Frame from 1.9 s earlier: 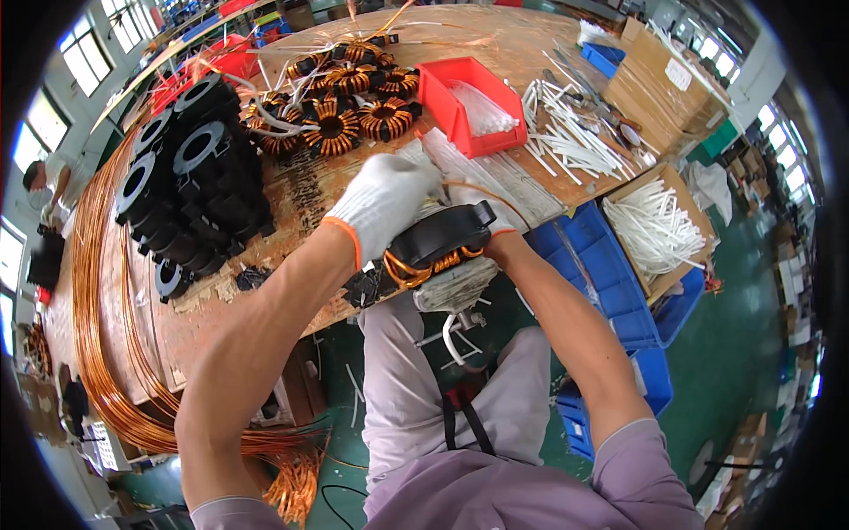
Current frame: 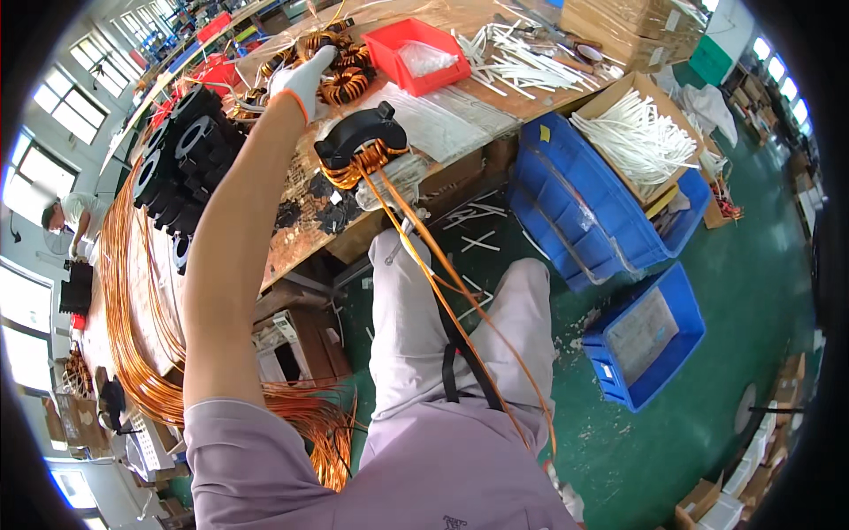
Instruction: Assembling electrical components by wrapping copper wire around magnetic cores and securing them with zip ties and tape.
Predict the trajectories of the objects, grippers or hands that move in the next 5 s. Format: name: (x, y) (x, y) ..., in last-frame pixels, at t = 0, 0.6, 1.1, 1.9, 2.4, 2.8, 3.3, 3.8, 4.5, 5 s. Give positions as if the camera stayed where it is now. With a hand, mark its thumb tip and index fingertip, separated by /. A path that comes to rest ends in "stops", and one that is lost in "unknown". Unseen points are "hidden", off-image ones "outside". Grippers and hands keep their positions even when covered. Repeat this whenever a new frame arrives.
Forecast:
long copper wire strand: (464, 331) (376, 77) (458, 17) (472, 296) (451, 244) (417, 206) (486, 185) (454, 21) (498, 310) (260, 84)
metal hook tool with orange tip: (557, 480) (699, 327) (762, 233) (567, 438) (620, 411) (465, 193) (683, 220) (395, 163) (598, 473) (428, 238)
left hand: (344, 68)/(306, 60) (312, 114)/(327, 137) (376, 45)/(386, 69) (496, 4)/outside (326, 140)/(355, 137) (331, 156)/(351, 136) (423, 185)/(402, 175) (359, 53)/(365, 77) (445, 232)/(428, 202) (329, 44)/(342, 78)
right hand: (557, 482)/(558, 485) (658, 354)/(642, 361) (705, 237)/(696, 209) (567, 454)/(570, 452) (610, 430)/(617, 422) (459, 242)/(459, 239) (615, 279)/(621, 252) (412, 196)/(404, 181) (619, 499)/(593, 487) (467, 279)/(447, 272)

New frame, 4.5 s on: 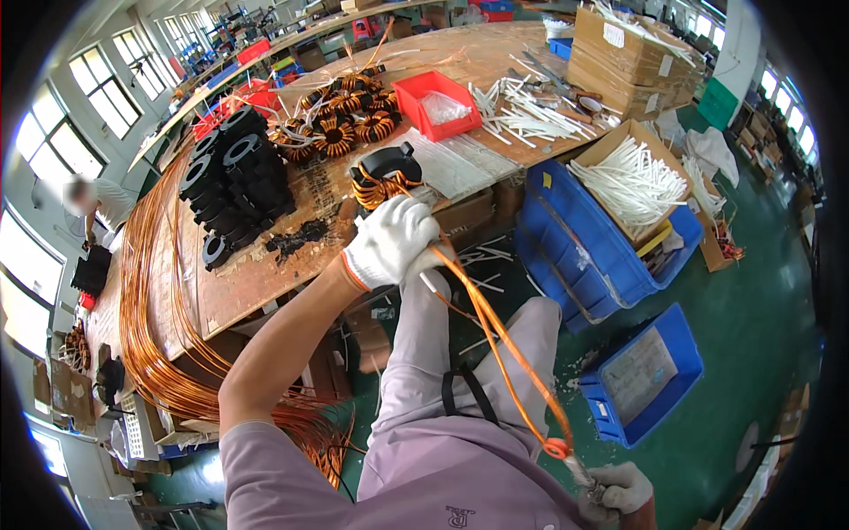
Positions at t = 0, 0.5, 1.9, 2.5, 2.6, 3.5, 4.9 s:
long copper wire strand: (484, 311) (302, 115) (513, 181) (310, 155) (310, 158) (433, 117) (187, 102)
metal hook tool with orange tip: (580, 474) (432, 257) hidden (421, 233) (413, 209) (480, 363) (447, 338)
left hand: (445, 249)/(434, 225) (364, 93)/(373, 123) (407, 131)/(417, 154) (376, 101)/(400, 123) (376, 105)/(399, 128) (375, 48)/(392, 84) (319, 73)/(352, 93)
right hand: (602, 498)/(576, 492) (461, 289)/(447, 286) (610, 453)/(584, 450) (435, 256)/(424, 246) (416, 223)/(411, 211) (523, 385)/(499, 381) (474, 356)/(453, 357)

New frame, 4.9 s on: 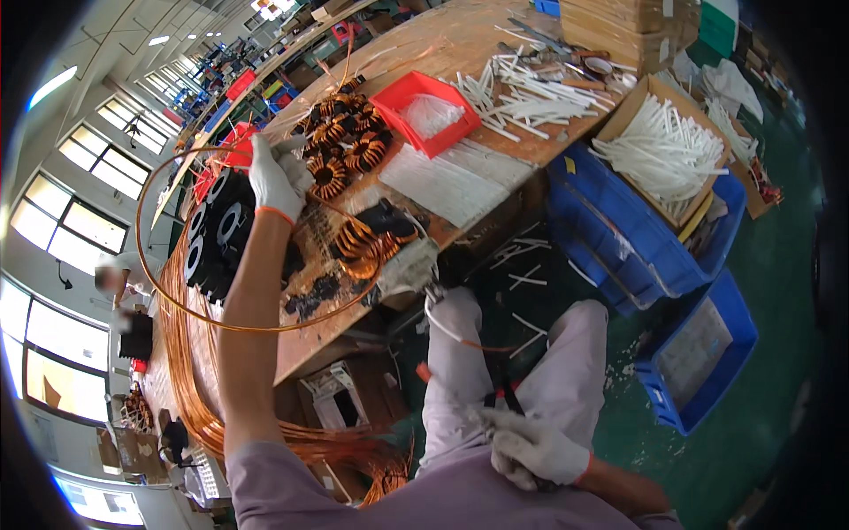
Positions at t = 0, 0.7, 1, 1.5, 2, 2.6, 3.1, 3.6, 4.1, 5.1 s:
long copper wire strand: (141, 225) (337, 210) (533, 368) (294, 207) (401, 112) (416, 317) (503, 107) (444, 351) (422, 118) (395, 267)
metal hook tool with orange tip: (464, 407) (479, 379) (443, 338) (387, 274) (473, 392) (490, 416) (432, 372) (542, 462) (368, 270) (428, 337)
left hand: (262, 136)/(305, 145) (276, 124)/(300, 142) (418, 260)/(405, 204) (340, 147)/(354, 172) (333, 58)/(333, 94) (373, 135)/(364, 144) (419, 104)/(411, 138) (431, 275)/(432, 216) (340, 155)/(343, 186) (342, 178)/(359, 194)
right hand: (494, 425)/(474, 423) (503, 412)/(480, 391) (616, 524)/(612, 525) (405, 296)/(387, 288) (510, 423)/(485, 403) (532, 438)/(500, 435) (479, 394)/(454, 383) (570, 463)/(539, 463) (391, 282)/(383, 312) (464, 355)/(453, 386)

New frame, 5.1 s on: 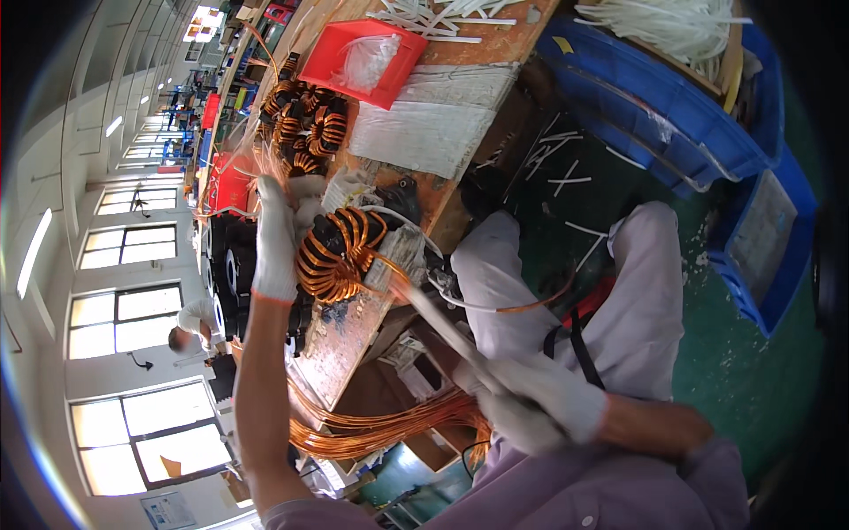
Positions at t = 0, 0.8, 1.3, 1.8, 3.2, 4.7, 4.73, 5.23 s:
long copper wire strand: (385, 262) (371, 314) (371, 314) (412, 321) (594, 344) (540, 365) (538, 370) (520, 326)
metal hook tool with orange tip: (448, 331) (407, 147) stops
white insulating sleeve: hidden (451, 25) (466, 182) (483, 343) (627, 350) hidden hidden hidden
left hand: (288, 186)/(320, 187) (368, 208)/(352, 209) (376, 206)/(351, 229) (365, 200)/(356, 216) (575, 355)/(609, 329) (647, 429)/(633, 425) (641, 433)/(630, 430) (642, 476)/(678, 431)
right hand: (487, 357)/(481, 396) (473, 44)/(465, 33) (482, 237)/(477, 231) (416, 251)/(419, 284) (600, 372)/(614, 361) (706, 352)/(687, 359) (667, 340)/(649, 359) (610, 417)/(609, 397)

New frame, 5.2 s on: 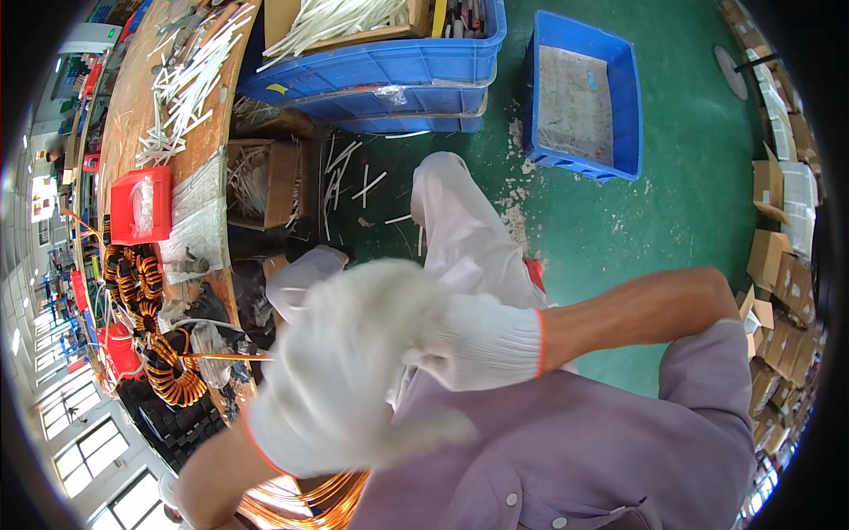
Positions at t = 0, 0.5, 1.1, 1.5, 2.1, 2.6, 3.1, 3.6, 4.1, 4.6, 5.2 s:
long copper wire strand: (252, 358) (276, 364) (474, 331) (477, 329) (475, 334) (476, 328) (475, 327) (473, 327) (473, 323) (477, 323) (495, 322)
white insulating sleeve: hidden (490, 369) (552, 316) (536, 317) (519, 323) (525, 315) (522, 313) (518, 314) (518, 312) (584, 297) (541, 332)
left hand: (453, 418)/(449, 358) (457, 346)/(447, 357) (448, 344)/(442, 342) (448, 341)/(445, 334) (449, 346)/(444, 354) (445, 341)/(440, 345) (444, 339)/(439, 347) (444, 337)/(437, 345) (450, 337)/(443, 335) (450, 335)/(446, 332) (478, 331)/(470, 336)
right hand: (393, 380)/(386, 363) (483, 351)/(462, 334) (554, 324)/(547, 300) (536, 329)/(537, 302) (516, 338)/(522, 312) (526, 331)/(531, 306) (523, 329)/(527, 304) (517, 329)/(521, 304) (517, 329)/(516, 297) (526, 319)/(531, 248) (518, 323)/(525, 290)

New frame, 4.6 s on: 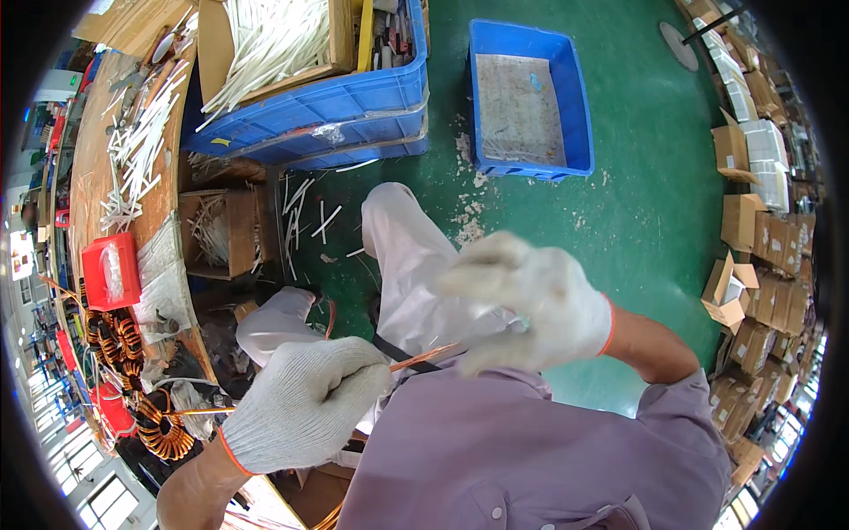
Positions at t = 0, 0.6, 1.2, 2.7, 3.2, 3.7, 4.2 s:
long copper wire strand: (409, 362) (422, 361) (416, 358) (212, 419) (415, 352) (413, 355) (411, 346)
white insulating sleeve: (511, 325) (467, 366) (465, 338) (439, 328) (463, 336) (442, 346) (441, 334)
left hand: (379, 378)/(380, 374) (400, 373)/(400, 377) (391, 378)/(391, 370) (391, 378)/(388, 369) (380, 368)/(384, 370) (385, 373)/(388, 374) (387, 365)/(390, 361)
right hand: (458, 352)/(443, 288) (446, 358)/(441, 330) (479, 342)/(468, 317) (421, 365)/(420, 351) (473, 344)/(465, 331) (447, 360)/(443, 342) (452, 348)/(445, 331)

